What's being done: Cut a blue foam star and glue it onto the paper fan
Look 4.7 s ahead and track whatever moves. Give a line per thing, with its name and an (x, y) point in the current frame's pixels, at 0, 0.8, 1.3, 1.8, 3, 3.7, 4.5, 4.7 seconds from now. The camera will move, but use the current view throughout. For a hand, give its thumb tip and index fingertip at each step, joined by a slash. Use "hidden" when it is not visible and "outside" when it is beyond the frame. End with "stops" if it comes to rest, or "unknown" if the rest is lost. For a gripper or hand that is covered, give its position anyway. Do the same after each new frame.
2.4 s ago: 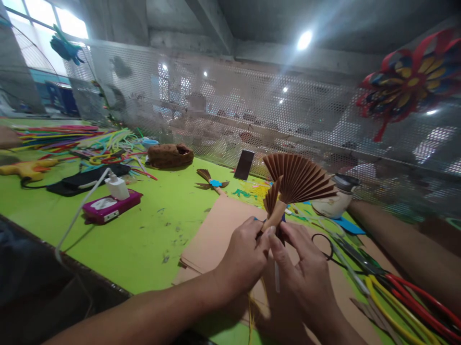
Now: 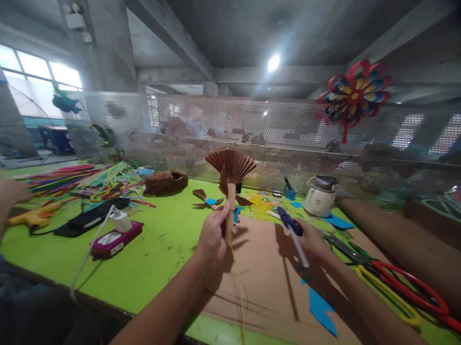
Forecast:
brown pleated paper fan: (231, 186) (259, 202) (259, 204) (260, 204) (252, 203) (253, 203) (270, 217) (269, 218)
blue hot glue gun: (281, 236) (289, 237) (291, 235) (292, 236) (301, 223) (281, 237) stops
left hand: (232, 204)/(234, 210) (253, 222)/(252, 231) (255, 224)/(254, 233) (254, 225)/(253, 234) (249, 221)/(251, 229) (252, 220)/(251, 232) (259, 236)/(259, 243) (258, 237)/(259, 244)

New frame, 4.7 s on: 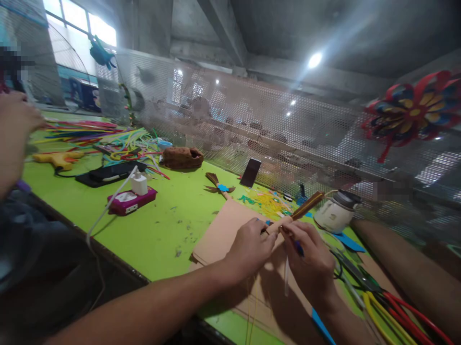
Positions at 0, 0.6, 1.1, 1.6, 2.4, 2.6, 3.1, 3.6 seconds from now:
brown pleated paper fan: (291, 218) (289, 214) (290, 215) (290, 216) (291, 217) (291, 217) (290, 206) (281, 197)
left hand: (274, 233)/(272, 240) (270, 232)/(268, 238) (276, 232)/(271, 240) (278, 236)/(274, 242) (277, 234)/(275, 238) (277, 234)/(273, 240) (283, 228)/(283, 236) (273, 215)/(278, 227)
right hand: (287, 234)/(282, 227) (280, 246)/(280, 226) (279, 244)/(278, 222) (283, 245)/(278, 224) (286, 243)/(277, 223) (286, 244)/(277, 223) (304, 233)/(303, 218) (307, 224)/(299, 221)

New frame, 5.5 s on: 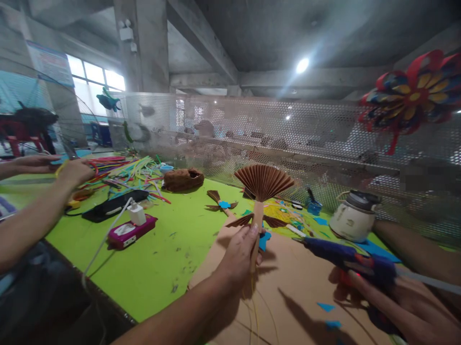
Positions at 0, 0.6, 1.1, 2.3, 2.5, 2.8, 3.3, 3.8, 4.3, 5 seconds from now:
brown pleated paper fan: (260, 201) (280, 213) (281, 214) (284, 216) (283, 216) (282, 215) (282, 216) (283, 217) (279, 212) (269, 209)
blue hot glue gun: (353, 264) (342, 258) (344, 258) (340, 254) (341, 257) (342, 258) (343, 257) (341, 256) (361, 248) (313, 251)
left hand: (258, 224)/(265, 236) (274, 238)/(282, 258) (276, 239)/(282, 260) (276, 241)/(284, 259) (275, 241)/(283, 258) (273, 239)/(283, 256) (273, 239)/(283, 257) (274, 241)/(283, 257) (269, 236)/(278, 249) (267, 232)/(274, 244)
right hand: (353, 278)/(340, 285) (335, 265)/(322, 280) (336, 267)/(329, 291) (334, 264)/(325, 286) (335, 268)/(326, 284) (335, 269)/(328, 292) (338, 271)/(330, 294) (335, 270)/(326, 291) (353, 256)/(340, 262) (315, 258)/(309, 247)

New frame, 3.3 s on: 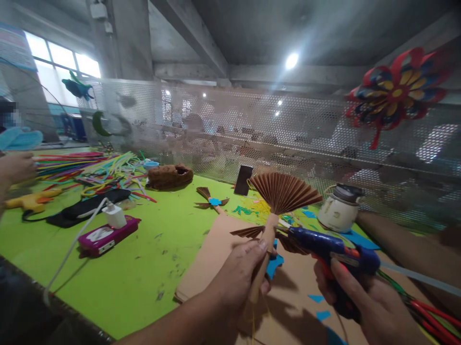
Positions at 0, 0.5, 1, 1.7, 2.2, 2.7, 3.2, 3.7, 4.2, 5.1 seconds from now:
brown pleated paper fan: (275, 214) (276, 215) (272, 210) (262, 206) (260, 207) (240, 199) (258, 214) (256, 212) (266, 216) (263, 213)
blue hot glue gun: (336, 253) (334, 253) (352, 242) (305, 246) (297, 245) stops
blue foam star: (274, 264) (274, 264) (274, 264) (274, 264) (260, 265) (267, 265) (281, 259) (276, 277) (273, 279) (283, 266)
left hand: (266, 239)/(276, 256) (267, 240)/(277, 257) (262, 236)/(271, 249) (260, 231)/(267, 244) (262, 233)/(270, 245) (245, 221)/(254, 229) (261, 234)/(265, 247) (260, 234)/(263, 244) (271, 242)/(269, 262) (266, 238)/(269, 248)
right hand: (331, 268)/(323, 291) (329, 267)/(319, 288) (345, 251)/(332, 257) (307, 253)/(301, 242) (276, 254)/(276, 265) (279, 260)/(284, 280) (291, 255)/(294, 268) (288, 265)/(297, 280) (282, 268)/(278, 260) (293, 259)/(290, 251)

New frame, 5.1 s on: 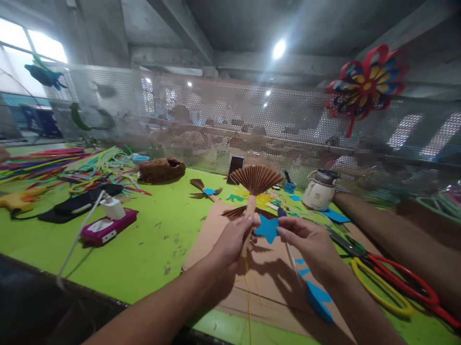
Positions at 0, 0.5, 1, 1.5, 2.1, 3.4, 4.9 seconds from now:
brown pleated paper fan: (253, 196) (262, 201) (267, 204) (260, 199) (252, 192) (265, 199) (271, 202)
blue foam star: (268, 228) (269, 220) (268, 219) (272, 230) (265, 224) (263, 214) (266, 217)
left hand: (255, 216)/(259, 225) (260, 223)/(264, 231) (263, 226)/(265, 235) (258, 219)/(262, 229) (260, 216)/(255, 229) (260, 228)/(264, 231) (264, 224)/(266, 235)
right hand: (277, 228)/(275, 224) (280, 220)/(277, 215) (277, 215)/(278, 214) (280, 221)/(275, 221) (295, 213)/(292, 221) (274, 211)/(274, 222) (273, 216)/(274, 227)

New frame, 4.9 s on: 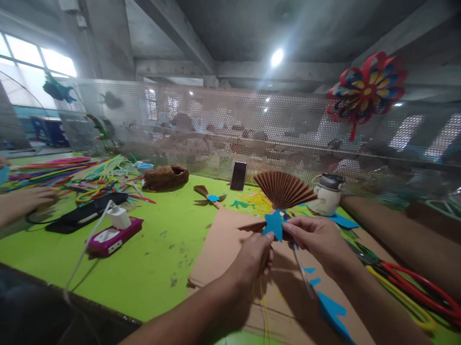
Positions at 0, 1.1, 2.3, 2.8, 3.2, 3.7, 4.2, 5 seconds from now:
brown pleated paper fan: (279, 209) (278, 211) (282, 213) (278, 212) (285, 216) (267, 204) (271, 206) (256, 196)
blue foam star: (274, 224) (274, 226) (276, 228) (274, 225) (277, 231) (266, 219) (269, 220) (259, 208)
left hand: (272, 231)/(275, 244) (271, 228)/(273, 247) (271, 231)/(273, 251) (271, 230)/(273, 249) (275, 232)/(273, 253) (263, 221)/(266, 238) (265, 224)/(269, 238) (259, 217)/(258, 224)
right hand: (282, 224)/(283, 234) (281, 225)/(284, 236) (276, 227)/(278, 232) (274, 227)/(273, 230) (277, 219)/(279, 234) (285, 226)/(283, 221) (305, 214)/(294, 217) (252, 260)/(252, 268)

